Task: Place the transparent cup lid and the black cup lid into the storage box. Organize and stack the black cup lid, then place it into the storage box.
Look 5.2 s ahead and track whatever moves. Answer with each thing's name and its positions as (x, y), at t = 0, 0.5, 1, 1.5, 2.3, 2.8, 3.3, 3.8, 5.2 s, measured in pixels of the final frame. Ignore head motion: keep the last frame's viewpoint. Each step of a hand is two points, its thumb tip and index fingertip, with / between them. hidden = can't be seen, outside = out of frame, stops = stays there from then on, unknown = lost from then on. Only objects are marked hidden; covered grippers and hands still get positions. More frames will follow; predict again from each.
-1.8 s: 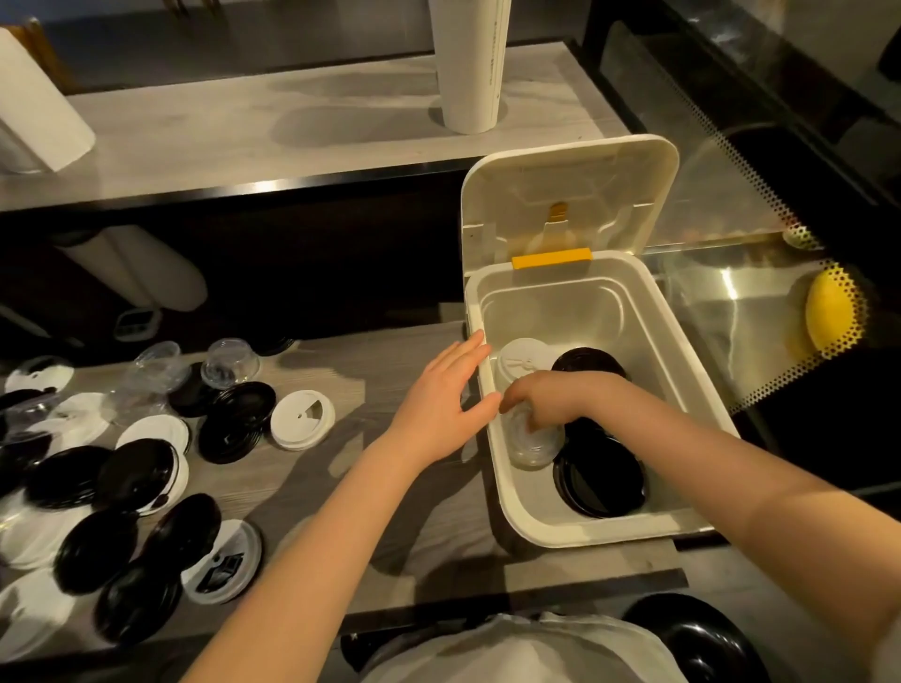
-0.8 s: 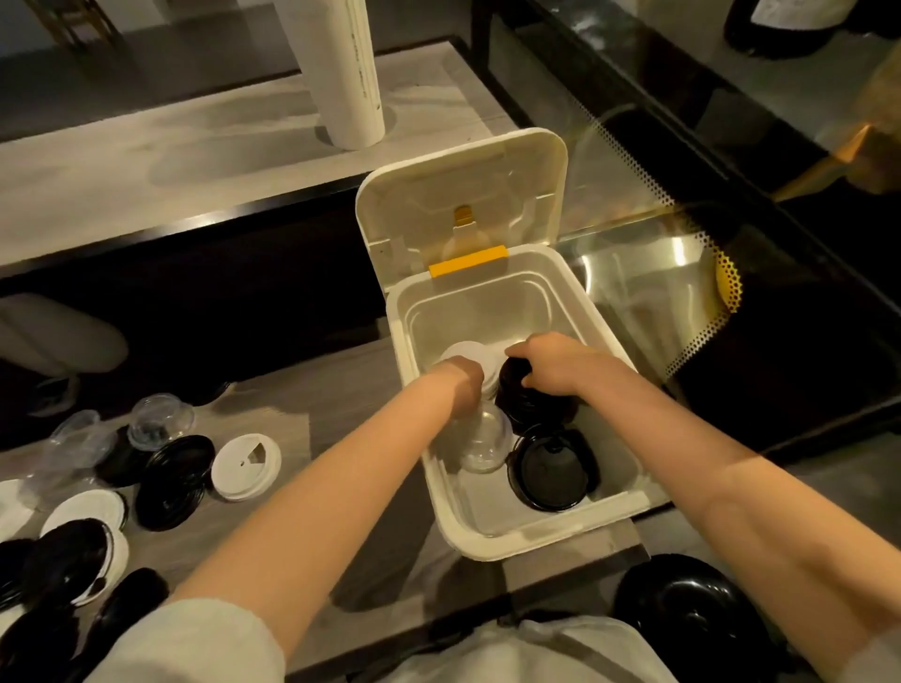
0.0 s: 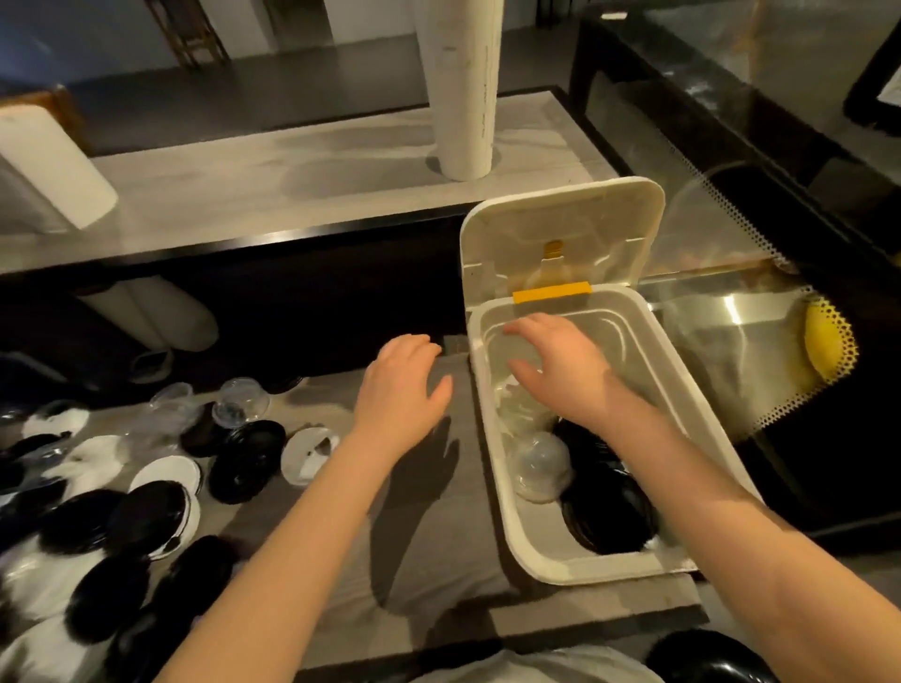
white cup lid: (310, 455) (310, 455) (301, 457) (314, 437) (535, 350) (524, 389) (532, 391) stops
black cup lid: (255, 444) (255, 444) (251, 445) (235, 417) (401, 350) (412, 352) (454, 339) (605, 386) (604, 415)
left hand: (450, 371)/(437, 339) (234, 449)/(223, 420) (257, 475)/(247, 422) (234, 421)/(230, 428) (395, 344)/(399, 333) (410, 349)/(413, 345) (440, 322)/(435, 308) (516, 392)/(499, 357) (223, 500)/(216, 466)
right hand: (508, 358)/(499, 326) (306, 440)/(308, 408) (280, 494)/(303, 415) (294, 470)/(320, 406) (511, 382)/(548, 313) (517, 421)/(532, 377) (515, 321)/(513, 310) (604, 372)/(600, 347) (291, 475)/(294, 439)

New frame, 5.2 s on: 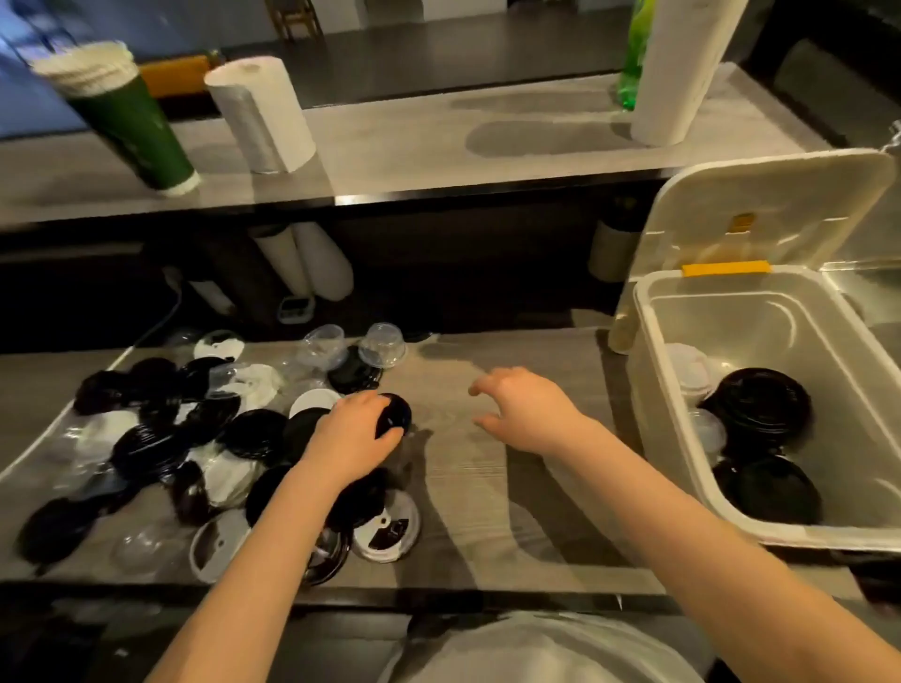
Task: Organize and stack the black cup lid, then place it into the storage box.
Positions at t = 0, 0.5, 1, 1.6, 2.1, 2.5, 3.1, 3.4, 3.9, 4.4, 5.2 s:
black cup lid with stopper: (268, 496) (268, 496) (266, 483) (233, 404) (260, 396) (215, 414) (202, 435) (248, 394) (451, 325) (631, 317) (792, 366)
black cup lid with stopper: (360, 497) (360, 497) (358, 459) (299, 400) (281, 400) (229, 417) (214, 439) (260, 398) (457, 332) (626, 325) (776, 377)
black cup lid: (324, 552) (324, 552) (324, 552) (324, 552) (324, 552) (324, 552) (306, 510) (348, 431) (565, 342) (764, 371) (762, 387)
left hand: (400, 426)/(386, 397) (307, 498)/(297, 453) (292, 502)/(299, 473) (224, 394)/(229, 414) (265, 395)/(279, 381) (226, 424)/(218, 404) (205, 443)/(184, 414) (250, 406)/(233, 371) (448, 333)/(432, 295) (609, 325)/(597, 290) (750, 375)/(757, 328)
right hand: (472, 411)/(468, 381) (349, 540)/(338, 466) (359, 476)/(367, 454) (313, 397)/(310, 370) (291, 386)/(305, 360) (288, 445)/(312, 407) (290, 545)/(291, 461) (311, 469)/(343, 391) (529, 368)/(581, 297) (762, 395)/(766, 328) (796, 366)/(781, 335)

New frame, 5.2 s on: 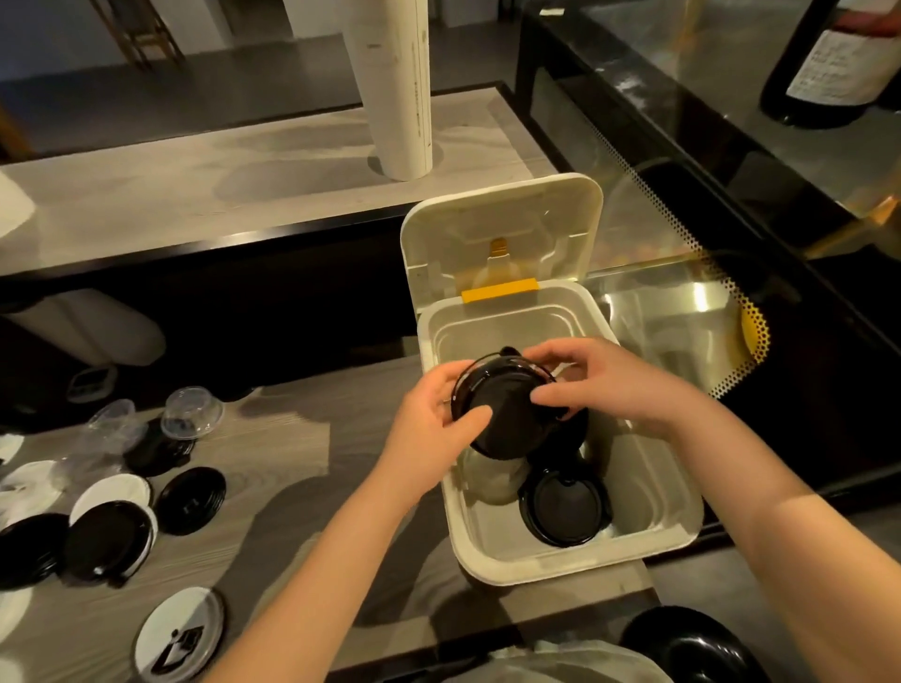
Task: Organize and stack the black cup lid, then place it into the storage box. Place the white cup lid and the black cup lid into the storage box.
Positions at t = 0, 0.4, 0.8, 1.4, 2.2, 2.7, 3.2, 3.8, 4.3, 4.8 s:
black cup lid with stopper: (503, 401) (571, 492) (566, 498) hidden hidden hidden hidden hidden hidden hidden
black cup lid with stopper: (505, 408) (571, 495) (565, 499) stops
white cup lid: (179, 635) (179, 635) (179, 635) (179, 635) (183, 626) (116, 509) (272, 429) (476, 372) (523, 347) (479, 386)
black cup lid: hidden hidden hidden hidden hidden hidden hidden (450, 367) (416, 349) (390, 353)
left hand: (487, 408)/(483, 362) (489, 438)/(471, 386) (486, 439)/(472, 395) (384, 428)/(365, 379) (194, 658)/(165, 578) (132, 531)/(73, 468) (240, 439)/(252, 414) (461, 391)/(456, 397) (399, 348)/(401, 353) (375, 357)/(374, 351)
right hand: (524, 394)/(509, 364) (570, 481)/(559, 451) (578, 471)/(578, 461) (426, 428)/(422, 378) (212, 558)/(217, 529) (139, 494)/(141, 484) (289, 444)/(294, 393) (475, 432)/(487, 317) (514, 383)/(522, 304) (476, 412)/(484, 361)

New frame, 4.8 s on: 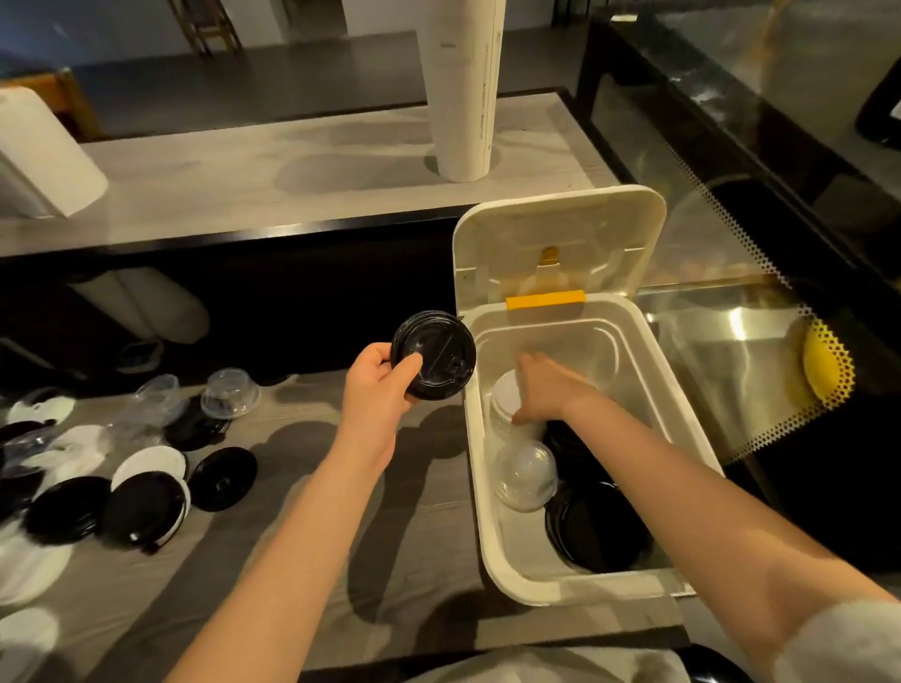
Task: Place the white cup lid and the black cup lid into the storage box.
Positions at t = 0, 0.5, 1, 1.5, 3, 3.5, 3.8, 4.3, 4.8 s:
black cup lid: (434, 355) (516, 351) (580, 423) (580, 428) (580, 428) (580, 428) (580, 428) (580, 428) hidden
black cup lid: (222, 477) (222, 477) (222, 477) (222, 477) (209, 484) (215, 418) (273, 374) (562, 371) (587, 424)
black cup lid with stopper: (144, 508) (144, 508) (144, 508) (144, 508) (136, 505) (141, 440) (202, 398) (390, 359) (440, 357)
white cup lid: hidden hidden hidden hidden hidden hidden (219, 439) (389, 395) (441, 390)
left hand: (417, 357)/(417, 351) (494, 340)/(497, 359) (502, 405)/(488, 370) (478, 404)/(466, 357) (139, 500)/(126, 465) (129, 421)/(128, 403) (181, 374)/(176, 362) (369, 328)/(369, 318) (416, 331)/(422, 316)
right hand: (509, 422)/(521, 370) (539, 322)/(536, 298) (581, 400)/(589, 379) (544, 374)/(546, 343) (202, 503)/(219, 448) (214, 409)/(221, 381) (281, 362)/(280, 330) (574, 368)/(571, 329) (600, 406)/(600, 375)

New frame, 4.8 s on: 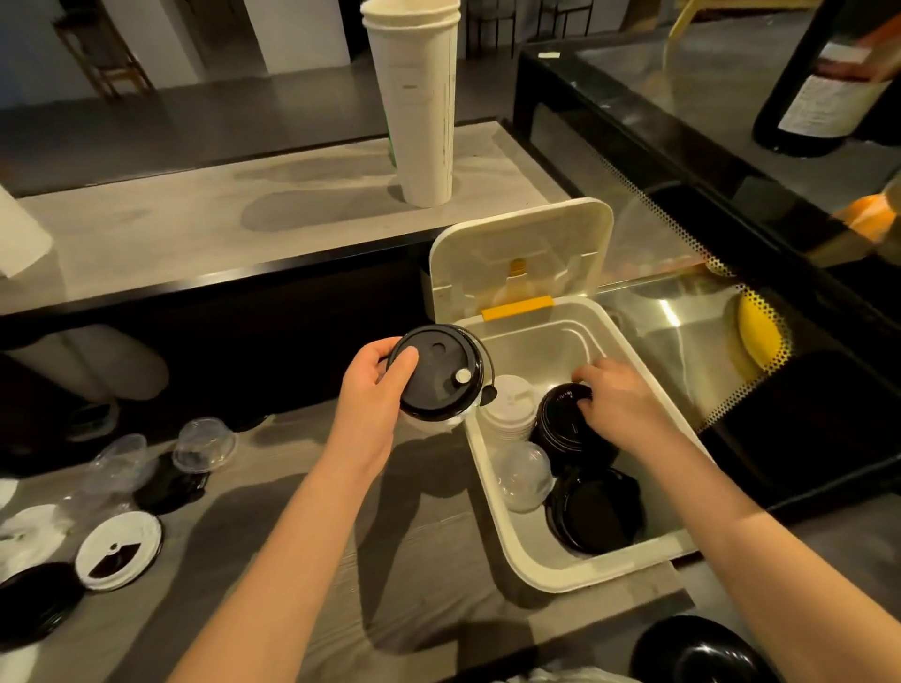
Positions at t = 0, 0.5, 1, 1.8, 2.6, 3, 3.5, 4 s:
black cup lid with stopper: (436, 372) (439, 341) (410, 354) (421, 351) (530, 345) (598, 405) (601, 507) (588, 513)
white cup lid: (439, 404) (471, 359) (514, 353) (506, 398) stops
left hand: (411, 350)/(414, 335) (400, 323)/(412, 312) (380, 345)/(378, 335) (393, 344)/(391, 334) (504, 336)/(496, 331) (511, 423)/(491, 385) (506, 419)/(491, 387) (455, 410)/(437, 367)
right hand: (581, 399)/(576, 370) (472, 346)/(464, 326) (526, 348)/(533, 329) (517, 391)/(514, 376) (537, 346)/(534, 315) (596, 396)/(592, 369) (599, 475)/(592, 454) (508, 405)/(510, 376)

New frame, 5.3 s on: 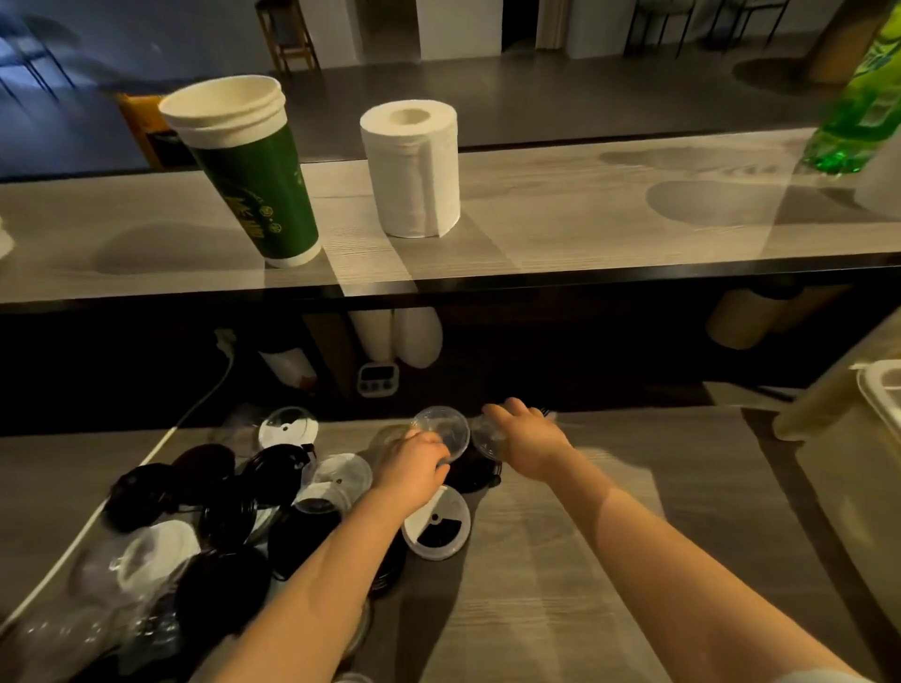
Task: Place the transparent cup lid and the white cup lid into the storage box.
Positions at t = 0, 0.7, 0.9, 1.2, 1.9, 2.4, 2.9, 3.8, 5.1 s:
small transparent cup-shaped lid: (441, 432) (414, 407) (428, 418) (442, 453) (472, 460) (472, 448) (469, 450) (313, 457) (339, 501)
small transparent cup-shaped lid: (494, 431) (491, 414) (458, 413) (450, 453) (473, 460) (473, 449) (472, 451) (314, 458) (340, 502)
small transparent cup-shaped lid: (322, 504) hidden hidden hidden (295, 482) (417, 446) (447, 456) (313, 459) (339, 500)
transparent dome lid: hidden hidden hidden hidden (397, 485) hidden hidden (392, 452) (346, 492)
left hand: (446, 460)/(447, 455) (397, 405)/(412, 409) (415, 418)/(438, 420) (434, 451)/(444, 465) (358, 466)/(309, 451) (441, 465)/(409, 405) (469, 483)/(423, 402) (318, 440)/(290, 447) (303, 480)/(300, 480)
right hand: (501, 453)/(488, 402) (471, 438)/(485, 367) (445, 447)/(458, 377) (440, 487)/(431, 400) (471, 471)/(484, 440) (465, 441)/(484, 424) (474, 435)/(464, 420) (390, 471)/(389, 423) (436, 565)/(404, 490)

